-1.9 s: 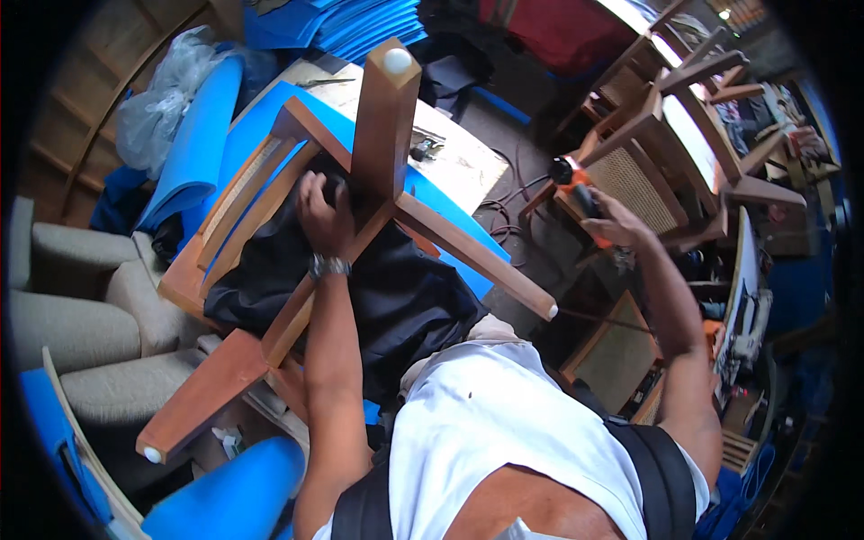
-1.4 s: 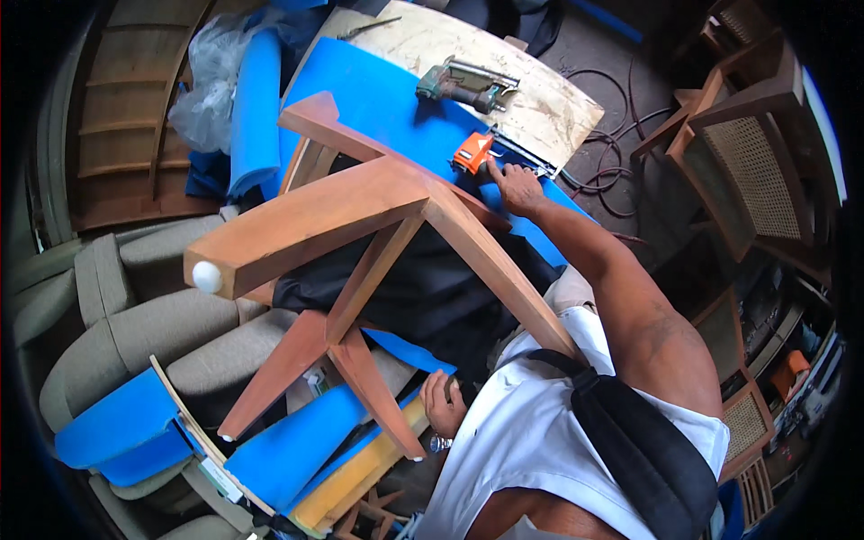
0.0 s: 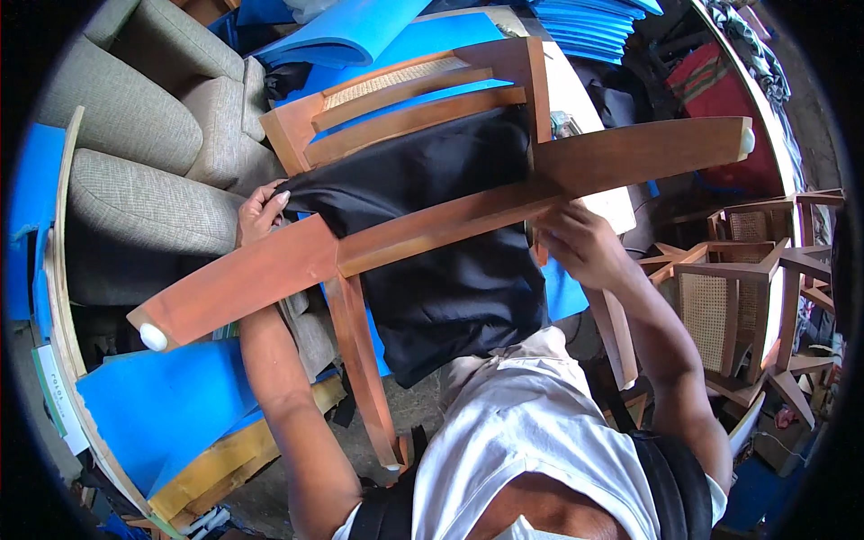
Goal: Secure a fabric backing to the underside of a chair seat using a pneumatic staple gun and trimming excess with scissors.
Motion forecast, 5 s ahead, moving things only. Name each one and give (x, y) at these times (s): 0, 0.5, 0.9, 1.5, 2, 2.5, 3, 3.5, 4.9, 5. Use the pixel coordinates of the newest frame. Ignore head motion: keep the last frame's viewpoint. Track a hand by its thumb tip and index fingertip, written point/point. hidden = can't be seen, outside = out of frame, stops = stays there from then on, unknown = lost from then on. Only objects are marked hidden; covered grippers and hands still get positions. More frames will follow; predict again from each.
black fabric sheet: (432, 243) (408, 245) (401, 245) (369, 243) (419, 252) (417, 247) (417, 243) (413, 245) (470, 232) (468, 230)
left hand: (282, 194)/(283, 196) (276, 201)/(278, 188) (283, 197)/(280, 189) (295, 167)/(299, 163) (374, 305)/(366, 303) (324, 181)/(298, 182) (337, 180)/(310, 178) (340, 182)/(314, 177) (382, 157)/(325, 161) (375, 163)/(319, 167)
right hand: (550, 236)/(541, 223) (387, 158)/(379, 135) (333, 176)/(327, 159) (320, 187)/(314, 186) (309, 170)/(312, 161) (309, 168)/(312, 162) (309, 162)/(309, 153) (306, 166)/(302, 164) (647, 248)/(643, 243) (632, 230)/(630, 226)

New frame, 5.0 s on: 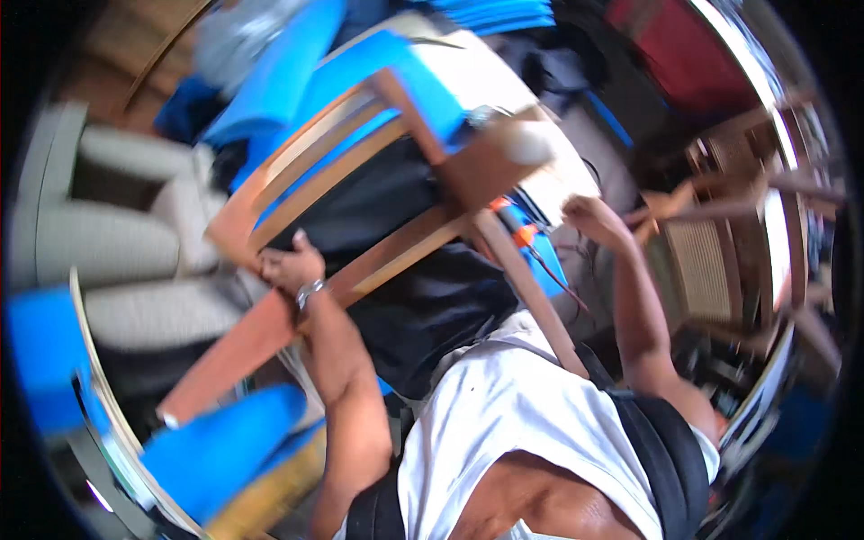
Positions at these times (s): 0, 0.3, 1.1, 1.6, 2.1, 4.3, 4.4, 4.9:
orange pneumatic staple gun: (513, 220) (517, 201) (636, 266) (277, 297) (287, 256) (462, 413) (623, 376) (588, 263)
black fabric sheet: (398, 263) (401, 264) (399, 272) (389, 284) (369, 291) (378, 290) (395, 297) (408, 287)
left hand: (300, 233)/(258, 251) (319, 215)/(275, 235) (291, 246)/(253, 258) (298, 263)/(294, 263) (262, 254)/(271, 259) (300, 267)/(265, 273) (309, 269)/(288, 266) (463, 363)/(473, 370)
right hand: (565, 220)/(565, 215) (524, 219)/(536, 211) (626, 318)/(633, 283) (281, 320)/(254, 304) (296, 267)/(271, 251) (498, 426)/(449, 388) (612, 421)/(638, 365) (595, 289)/(592, 255)

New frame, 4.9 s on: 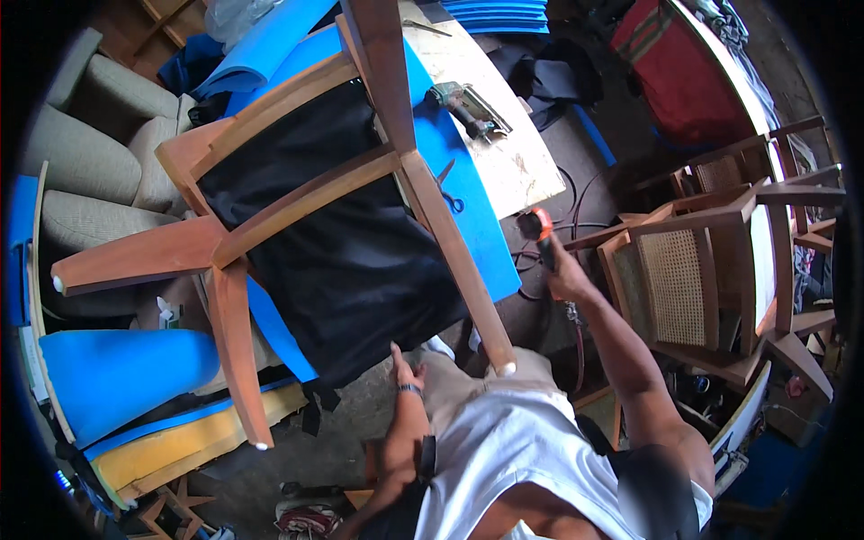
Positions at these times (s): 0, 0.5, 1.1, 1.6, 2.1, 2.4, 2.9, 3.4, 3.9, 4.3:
orange pneumatic staple gun: (543, 236) (527, 193) hidden hidden (501, 173) stops
black fabric sheet: (335, 240) (338, 224) (327, 234) (335, 229) (337, 221) (337, 221) (337, 221) (337, 221) (340, 242) (351, 239)
black-handled scissors: (447, 190) (447, 190) (447, 190) (445, 179) (444, 168) (443, 162) (453, 217) (463, 276) (473, 253) (435, 249)
left hand: (385, 342)/(399, 355) (394, 341)/(392, 348) (308, 325)/(288, 327) (311, 332)/(311, 338) (422, 343)/(412, 344) (450, 355)/(444, 355) (519, 254)/(484, 251) (477, 274)/(474, 272) (433, 274)/(421, 278) (444, 277)/(437, 279)
right hand: (549, 268)/(548, 226) (496, 209)/(500, 179) (429, 308)/(436, 307) (453, 297)/(460, 299) (454, 199)/(458, 194) (458, 179)/(466, 175) (567, 212)/(567, 219) (506, 303)/(496, 288) (520, 255)/(511, 248) (465, 249)/(464, 230)

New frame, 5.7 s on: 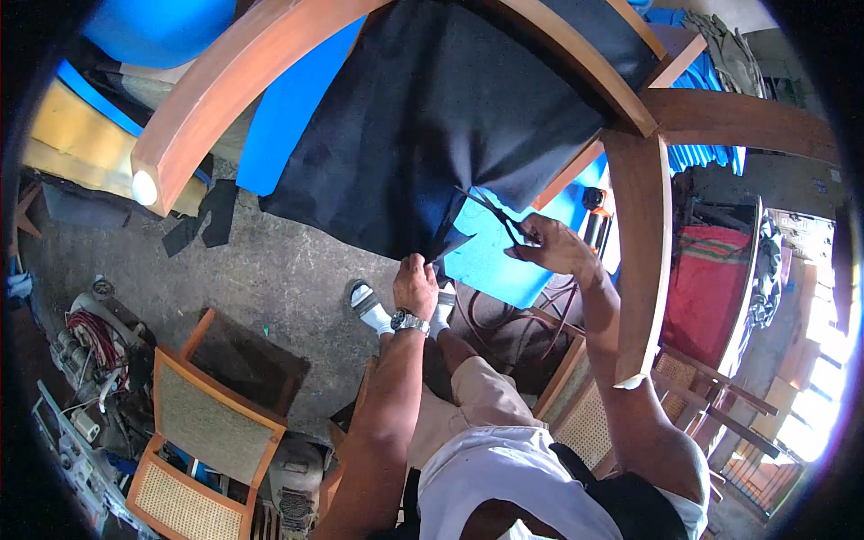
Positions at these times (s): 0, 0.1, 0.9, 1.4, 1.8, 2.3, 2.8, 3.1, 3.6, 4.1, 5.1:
black fabric sheet: (439, 108) (442, 108) (434, 98) (437, 96) (441, 93) (465, 87) (443, 89) (454, 81) (512, 67) stops
black-handled scissors: (499, 215) (508, 222) (458, 180) (442, 170) (397, 144) (383, 137) (372, 140) (348, 119) (409, 210) (446, 272) (509, 379)
black fabric offcut: hidden hidden hidden hidden hidden hidden hidden hidden (354, 294) (201, 359) hidden
left hand: (429, 264)/(421, 262) (427, 261)/(419, 259) (398, 273)/(388, 275) (390, 282)/(381, 283) (373, 299)/(364, 298) (301, 185)/(282, 179) (290, 186)/(281, 184) (298, 187)/(288, 186) (333, 359)/(331, 356) (168, 390)/(172, 390) unknown
right hand: (511, 253)/(527, 237) (513, 256)/(531, 239) (464, 220)/(489, 212) (451, 204)/(484, 200) (399, 170)/(420, 169) (387, 167)/(422, 162) (375, 168)/(410, 167) (358, 147)/(388, 140) (404, 243)/(411, 235) (499, 351)/(509, 346) (487, 392)/(506, 391)

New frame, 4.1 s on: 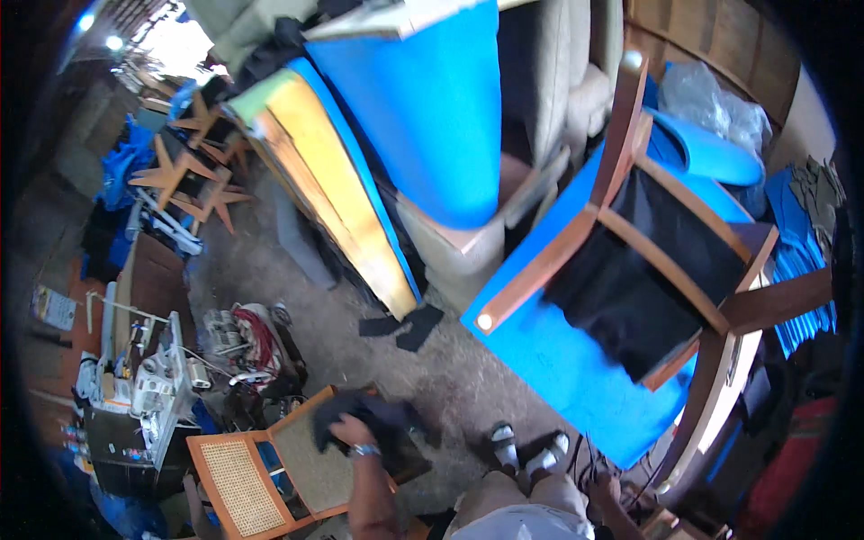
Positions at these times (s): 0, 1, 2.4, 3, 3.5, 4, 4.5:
black fabric sheet: (645, 277) (645, 277) (637, 282) (632, 293) (633, 287) (630, 287) (626, 294)
black-handled scissors: (565, 413) (585, 495) hidden hidden hidden hidden hidden
black fabric offcut: (371, 418) outside hidden hidden hidden hidden hidden
left hand: (336, 424)/(335, 426) (304, 37)/(306, 34) (614, 377)/(620, 386) (624, 379)/(624, 387) (632, 385)/(635, 382) (630, 387)/(627, 390) (631, 384)/(627, 385)
right hand: (585, 480)/(594, 479) (566, 499)/(580, 504) (643, 431)/(646, 427) (640, 426)/(643, 421) (644, 419)/(649, 408) (642, 414)/(648, 404) (644, 389)/(639, 388)

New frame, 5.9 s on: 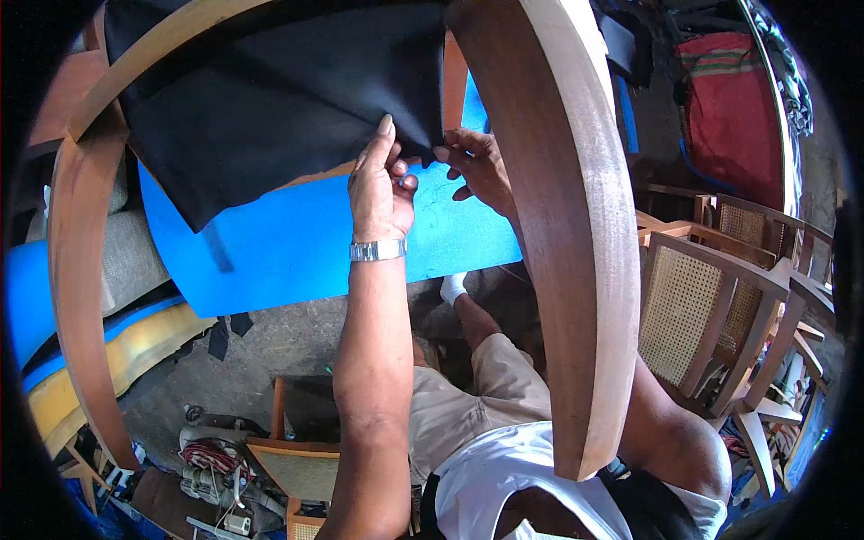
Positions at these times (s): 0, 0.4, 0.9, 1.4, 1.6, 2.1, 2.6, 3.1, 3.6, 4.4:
orange pneumatic staple gun: hidden hidden hidden hidden hidden hidden hidden hidden (605, 102) (472, 190)
left hand: (385, 124)/(393, 137) (356, 180)/(370, 195) (361, 131)/(377, 131) (377, 173)/(352, 162) (428, 163)/(430, 121) (423, 171)/(420, 136) (436, 146)/(436, 129) (433, 145)/(436, 133) (417, 165)/(434, 142) (410, 176)/(428, 148)
right hand: (438, 147)/(436, 150) (445, 147)/(442, 153) (442, 148)/(439, 150) (448, 145)/(442, 148) (441, 142)/(431, 147) (524, 155)/(524, 143) (546, 125)/(563, 114) (542, 129)/(572, 120) (574, 144)/(586, 134) (516, 233)/(509, 186)

